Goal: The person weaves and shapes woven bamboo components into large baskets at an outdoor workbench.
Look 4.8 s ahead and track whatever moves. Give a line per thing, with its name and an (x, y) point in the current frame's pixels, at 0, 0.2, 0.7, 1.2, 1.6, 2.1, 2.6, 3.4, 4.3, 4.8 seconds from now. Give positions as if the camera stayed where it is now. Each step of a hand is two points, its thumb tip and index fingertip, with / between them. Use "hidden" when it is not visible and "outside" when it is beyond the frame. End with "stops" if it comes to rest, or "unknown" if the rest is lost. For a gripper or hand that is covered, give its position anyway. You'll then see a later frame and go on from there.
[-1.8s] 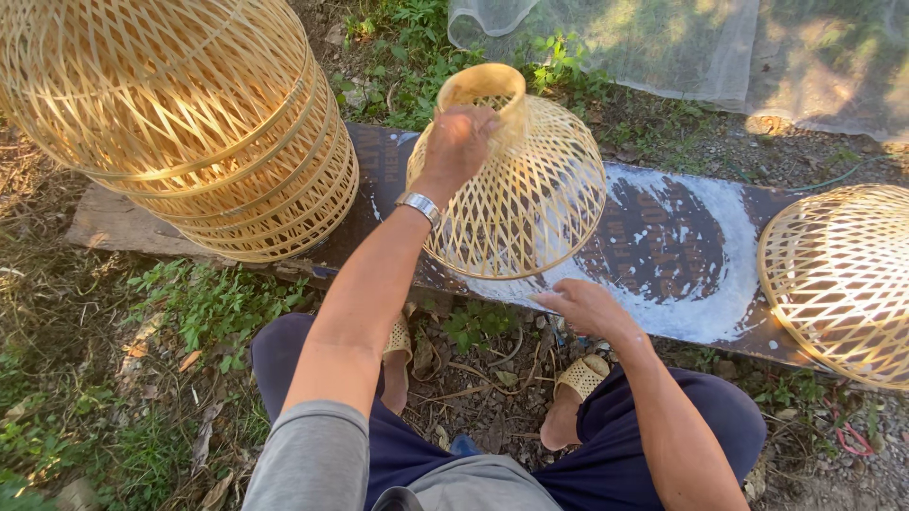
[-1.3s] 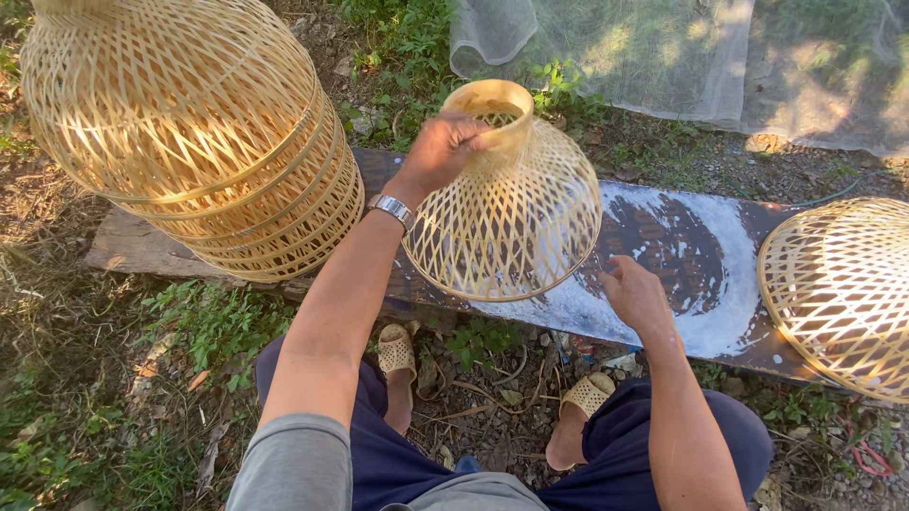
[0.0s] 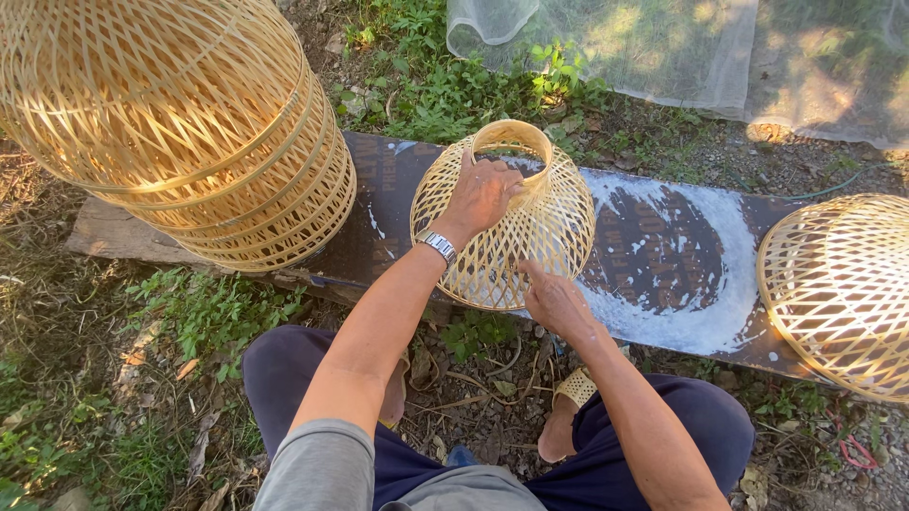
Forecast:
woven bamboo lampshade basket: (503, 217) (501, 221) (494, 214) (494, 217) (491, 218) stops
left hand: (519, 187)/(516, 186) (507, 186)/(509, 185) (510, 184)/(511, 182) (513, 184)/(512, 179) (501, 186)/(500, 184) (477, 187)/(493, 186) (497, 193)/(491, 188) stops
right hand: (533, 292)/(523, 264) (520, 320)/(515, 284) (520, 301)/(514, 267) (513, 295)/(503, 267) (504, 320)/(497, 283) (535, 291)/(534, 270) (512, 288)/(513, 266) (513, 288)/(513, 268) (496, 277)/(502, 274) (480, 277)/(481, 266)

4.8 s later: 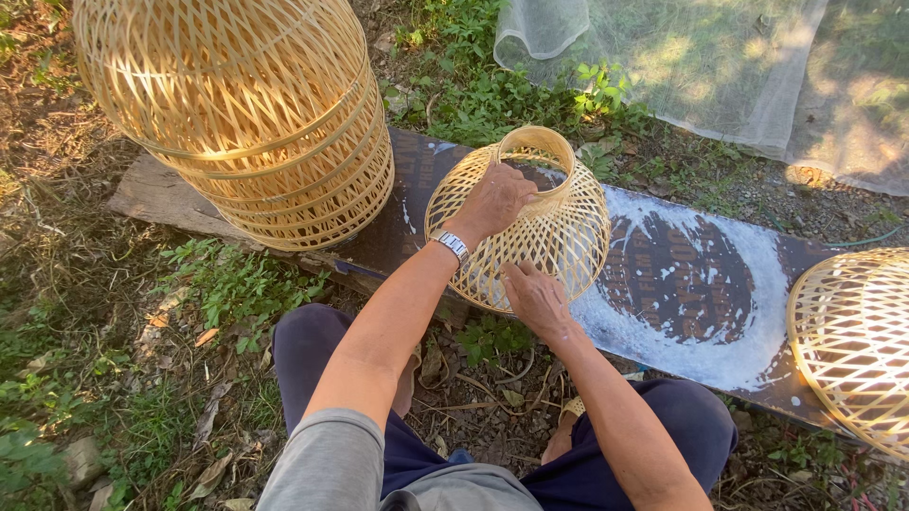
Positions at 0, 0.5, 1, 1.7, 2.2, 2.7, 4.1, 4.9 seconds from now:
right hand: (507, 280)/(508, 270) (547, 292)/(554, 286) (515, 301)/(511, 276) (515, 306)/(507, 278) (537, 301)/(535, 279) (530, 306)/(530, 280) (500, 310)/(499, 271) (540, 300)/(543, 280)

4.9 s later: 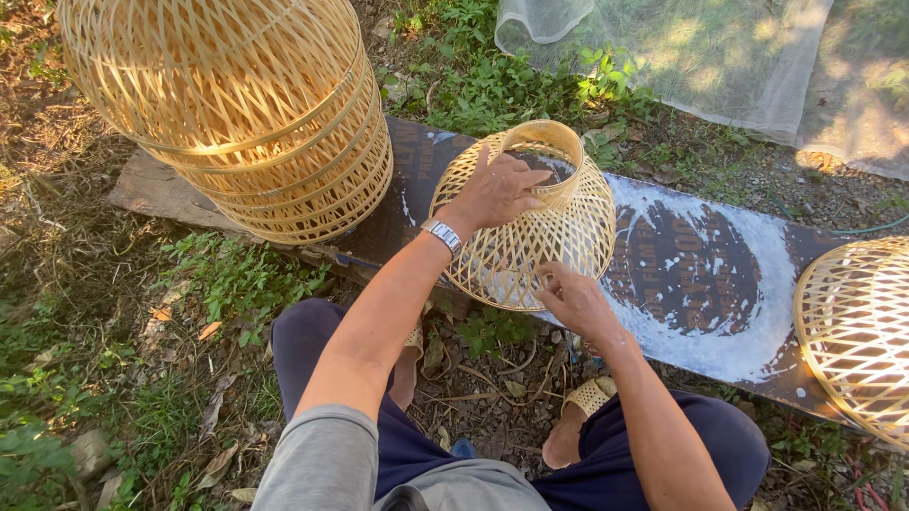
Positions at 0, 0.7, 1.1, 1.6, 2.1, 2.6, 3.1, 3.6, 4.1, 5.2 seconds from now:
left hand: (534, 200)/(540, 184) (542, 195)/(538, 191) (540, 195)/(537, 190) (539, 194)/(534, 192) (537, 195)/(533, 194) (546, 200)/(542, 200) (529, 195)/(523, 196) (531, 197)/(528, 193) (532, 195)/(527, 195) (476, 253)/(436, 238)
right hand: (540, 294)/(543, 274) (525, 301)/(519, 271) (523, 303)/(517, 273) (537, 297)/(537, 273) (534, 300)/(535, 274) (558, 291)/(560, 275) (537, 298)/(537, 271) (535, 300)/(532, 273) stops

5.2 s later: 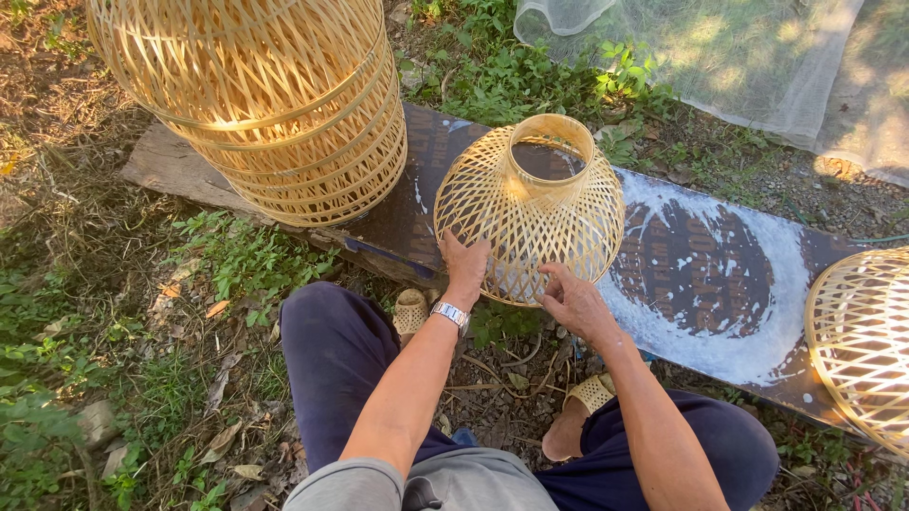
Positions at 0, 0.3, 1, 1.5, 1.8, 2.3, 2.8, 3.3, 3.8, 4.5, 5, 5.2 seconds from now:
left hand: (487, 244)/(446, 228) (486, 249)/(445, 229) (554, 209)/(543, 167) (548, 192)/(549, 184) (548, 193)/(550, 184) (537, 194)/(542, 170) (545, 191)/(548, 184) (533, 193)/(536, 189) (547, 189)/(543, 186) (533, 186)/(537, 145) (468, 253)/(435, 217) (469, 261)/(435, 222)
right hand: (541, 298)/(542, 269) (540, 301)/(541, 272) (572, 279)/(572, 259) (552, 284)/(549, 270) (553, 285)/(551, 269) (579, 279)/(580, 267) (554, 287)/(558, 267) (546, 305)/(544, 282) (553, 286)/(560, 264) (558, 292)/(563, 265) (573, 289)/(585, 268) (567, 287)/(579, 267)

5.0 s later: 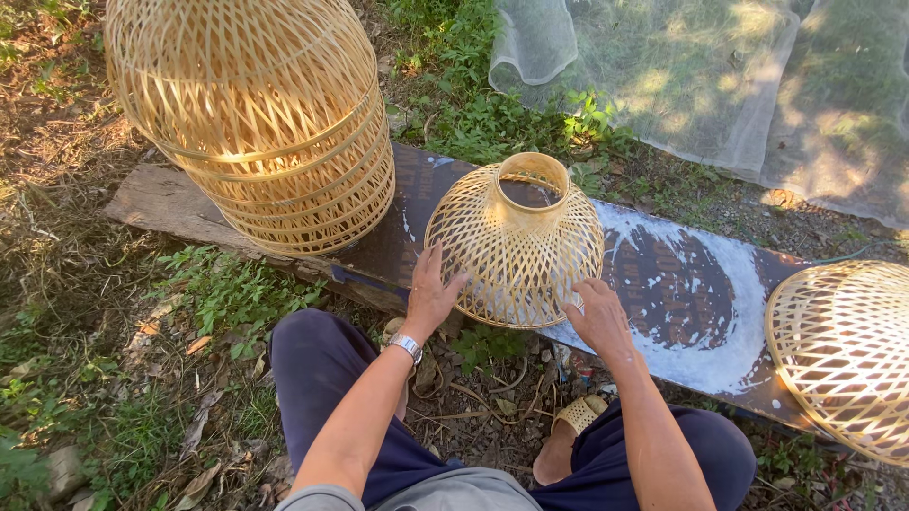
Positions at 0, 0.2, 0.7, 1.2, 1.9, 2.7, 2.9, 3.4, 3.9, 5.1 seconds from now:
left hand: (467, 276)/(435, 243) (469, 284)/(435, 248) (546, 242)/(547, 191) (571, 220)/(571, 172) (565, 222)/(571, 174) (564, 226)/(569, 178) (569, 222)/(569, 177) (565, 226)/(570, 176) (575, 221)/(573, 175) (476, 293)/(451, 257)
right hand: (567, 307)/(577, 288) (561, 306)/(571, 287) (529, 315)/(537, 301) (498, 293)/(519, 265) (489, 274)/(518, 278) (522, 263)/(530, 261) (583, 216)/(574, 215) (604, 197)/(573, 221) (636, 236)/(609, 242) (416, 295)/(431, 243)

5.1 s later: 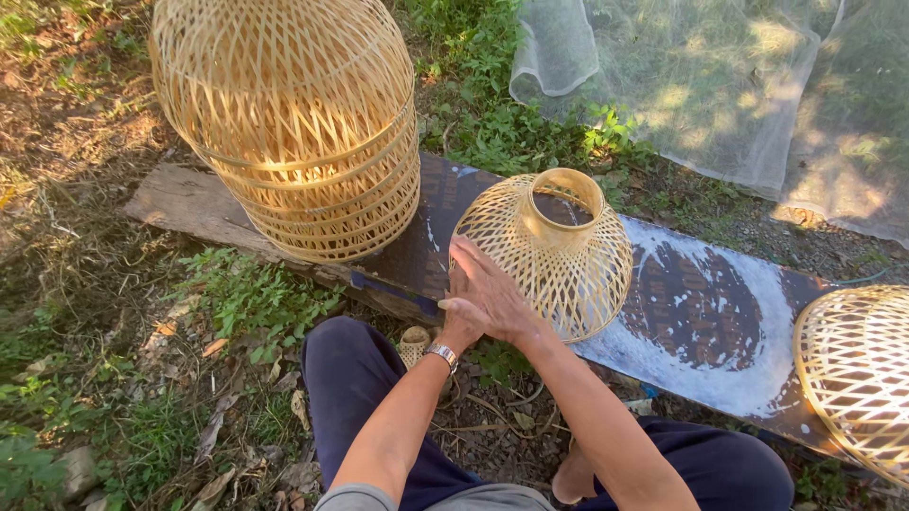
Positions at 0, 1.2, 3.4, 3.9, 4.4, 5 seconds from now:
woven bamboo lampshade basket: (544, 255) (539, 250) hidden (299, 60) (299, 60) hidden
woven bamboo lampshade basket: (872, 382) (872, 382) (872, 382) (872, 382) (872, 382) (907, 328)
left hand: (503, 293)/(478, 256) (516, 260)/(485, 216) unknown
right hand: (454, 293)/(466, 242) (603, 301)/(624, 273) (618, 331)/(632, 314) (722, 304)/(756, 267) unknown

